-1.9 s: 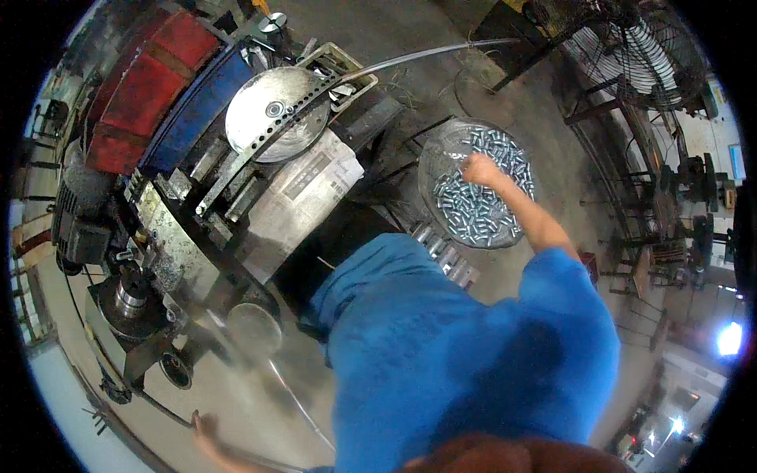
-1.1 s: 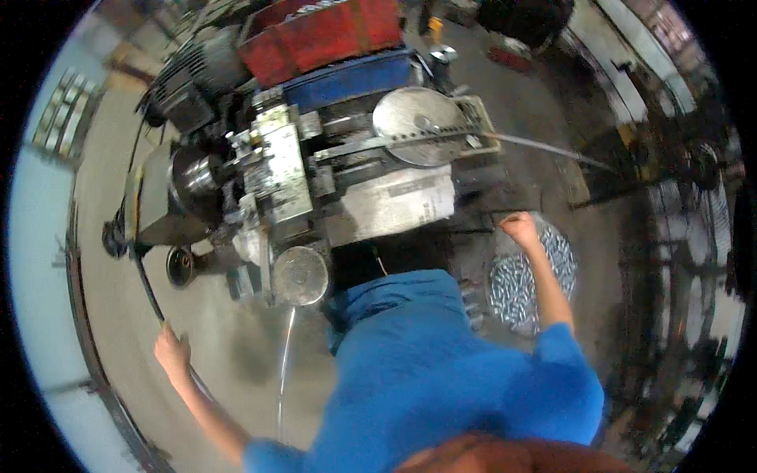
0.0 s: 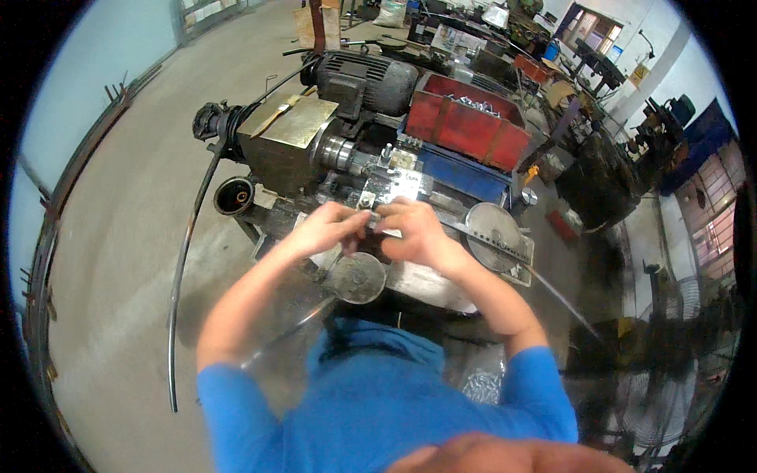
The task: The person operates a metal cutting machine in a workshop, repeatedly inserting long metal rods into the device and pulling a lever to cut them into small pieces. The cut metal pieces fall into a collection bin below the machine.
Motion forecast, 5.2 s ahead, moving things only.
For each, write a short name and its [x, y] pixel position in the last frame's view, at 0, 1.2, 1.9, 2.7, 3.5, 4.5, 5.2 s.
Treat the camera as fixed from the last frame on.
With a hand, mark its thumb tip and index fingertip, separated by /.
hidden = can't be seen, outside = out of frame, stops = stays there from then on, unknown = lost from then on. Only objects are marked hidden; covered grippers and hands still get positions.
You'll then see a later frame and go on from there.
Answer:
long curved clamping lever: [181, 260] [154, 222] [174, 226] [174, 226] [174, 226] [174, 226] [190, 240]
feed lever with large disc: [563, 303] hidden [570, 305] [501, 335] [554, 300] [562, 301] [562, 301]
small silver metal cylinder: [373, 219] [369, 161] [354, 162] stops
left hand: [366, 216]/[359, 237] [141, 248]/[139, 246] [254, 252]/[253, 247] [287, 340]/[289, 332] [290, 341]/[294, 334] [264, 258]/[254, 253] [191, 265]/[174, 266]
right hand: [391, 241]/[383, 228] [371, 181]/[367, 172] [523, 271]/[521, 256] [497, 369]/[504, 368] [556, 309]/[569, 298] [491, 296]/[492, 283] [352, 180]/[353, 176]

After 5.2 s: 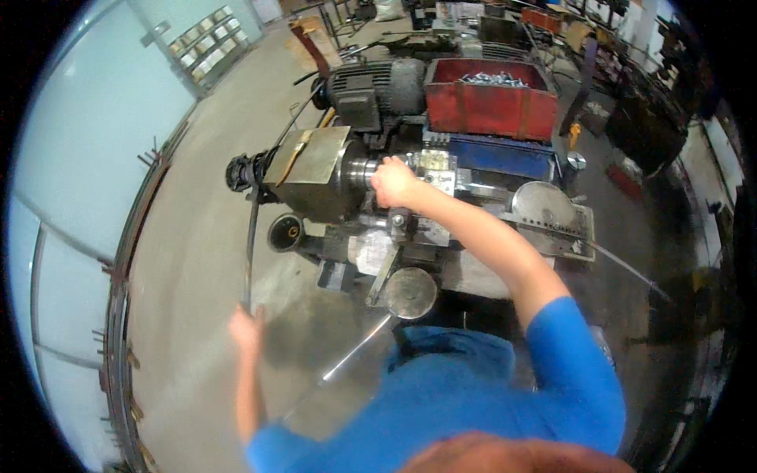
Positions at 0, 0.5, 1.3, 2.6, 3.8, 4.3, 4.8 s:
long curved clamping lever: [248, 290] [247, 278] [260, 266] [260, 273] [240, 297] [212, 287] [231, 279]
small silver metal cylinder: [380, 173] [462, 65] hidden hidden hidden hidden hidden
small silver metal cylinder: hidden hidden hidden [561, 345] [383, 174] stops
left hand: [257, 307]/[242, 311] [254, 301]/[252, 301] [251, 294]/[248, 296] [249, 294]/[248, 297] [255, 329]/[248, 328] [209, 313]/[205, 308] [326, 289]/[319, 284]
right hand: [386, 196]/[387, 191] [462, 112]/[455, 89] [562, 366]/[563, 365] [559, 350]/[564, 349] [390, 194]/[391, 185] [392, 189]/[388, 180] [561, 230]/[557, 213]

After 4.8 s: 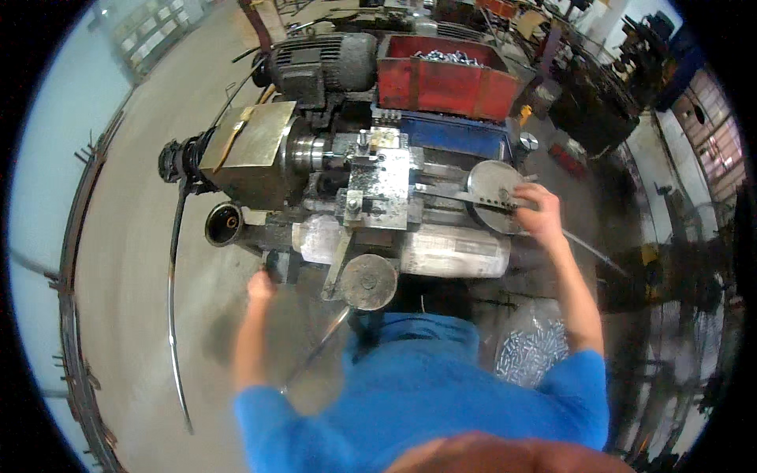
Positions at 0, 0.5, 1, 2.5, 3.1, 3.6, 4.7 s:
long curved clamping lever: [172, 290] [172, 290] [172, 290] [172, 290] [172, 290] [172, 290] [186, 300]
feed lever with large disc: [591, 250] [584, 244] [535, 290] [591, 249] [588, 252] stops
left hand: [272, 279]/[263, 275] [282, 298]/[277, 288] [312, 355]/[316, 345] [265, 266]/[257, 264] [275, 278]/[263, 269] [151, 279]/[145, 277] [212, 299]/[206, 303]
right hand: [522, 211]/[518, 193] [578, 254]/[584, 240] [533, 322]/[544, 309] [559, 247]/[574, 234] [547, 255]/[568, 233] [366, 167]/[357, 148] [476, 109]/[472, 88]

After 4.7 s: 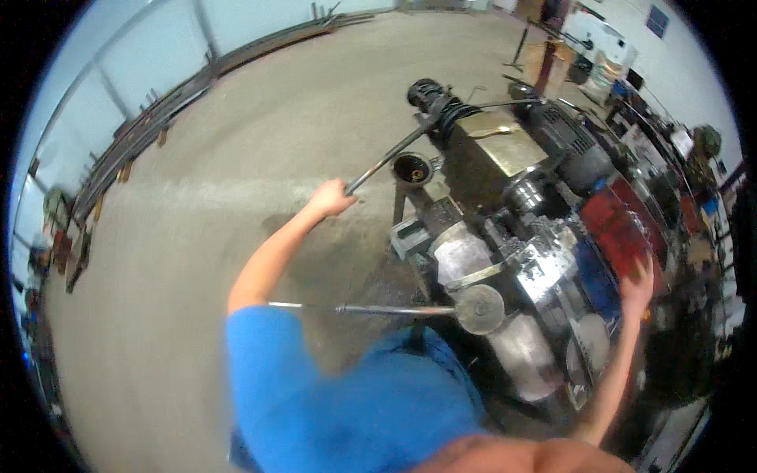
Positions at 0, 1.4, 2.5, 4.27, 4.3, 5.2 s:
long curved clamping lever: [361, 180] [396, 165] [357, 179] [342, 165] stops
feed lever with large disc: [595, 438] [595, 438] [595, 438] [595, 438] [595, 438] [540, 435]
small silver metal cylinder: hidden [471, 446] [542, 216] stops
left hand: [353, 201]/[343, 199] [359, 180]/[354, 180] [336, 197]/[328, 188] [393, 230]/[391, 215] [399, 239]/[398, 225] [378, 313]/[381, 304]
right hand: [628, 273]/[637, 257] [468, 452]/[472, 445] [538, 246]/[540, 229] [586, 328]/[593, 313] [588, 340]/[595, 327] [512, 457]/[519, 460]

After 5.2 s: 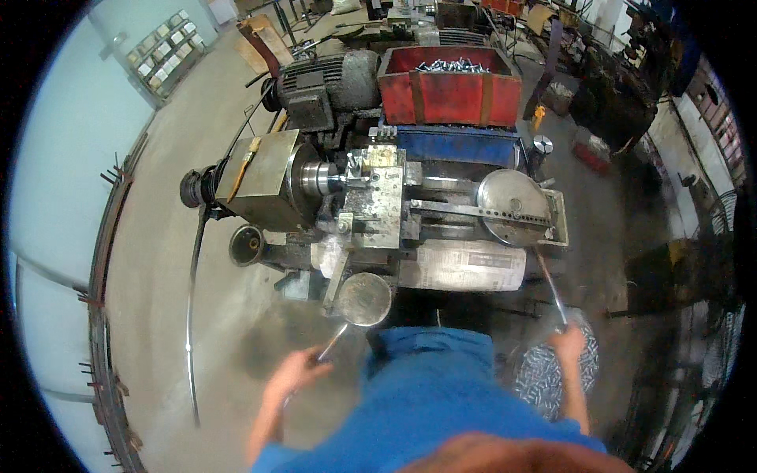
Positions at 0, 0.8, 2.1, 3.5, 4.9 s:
long curved clamping lever: [192, 307] [192, 307] [192, 307] [215, 310] [205, 261]
feed lever with large disc: [557, 300] [585, 276] [602, 265] [604, 272] [608, 265]
left hand: [328, 368]/[325, 357] [327, 366]/[331, 356] [297, 283]/[287, 283] [229, 319]/[223, 316] [209, 287]/[207, 290]
right hand: [557, 334]/[566, 328] [592, 288]/[601, 270] [573, 260]/[589, 241] [348, 183]/[350, 174] [582, 236]/[589, 236]

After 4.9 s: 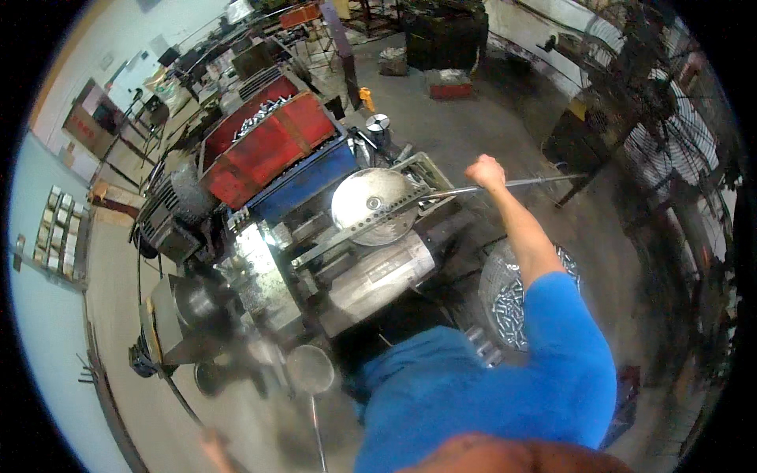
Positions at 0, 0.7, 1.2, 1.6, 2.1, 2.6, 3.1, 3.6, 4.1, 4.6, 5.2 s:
long curved clamping lever: [189, 412] [196, 419] [203, 420] stops

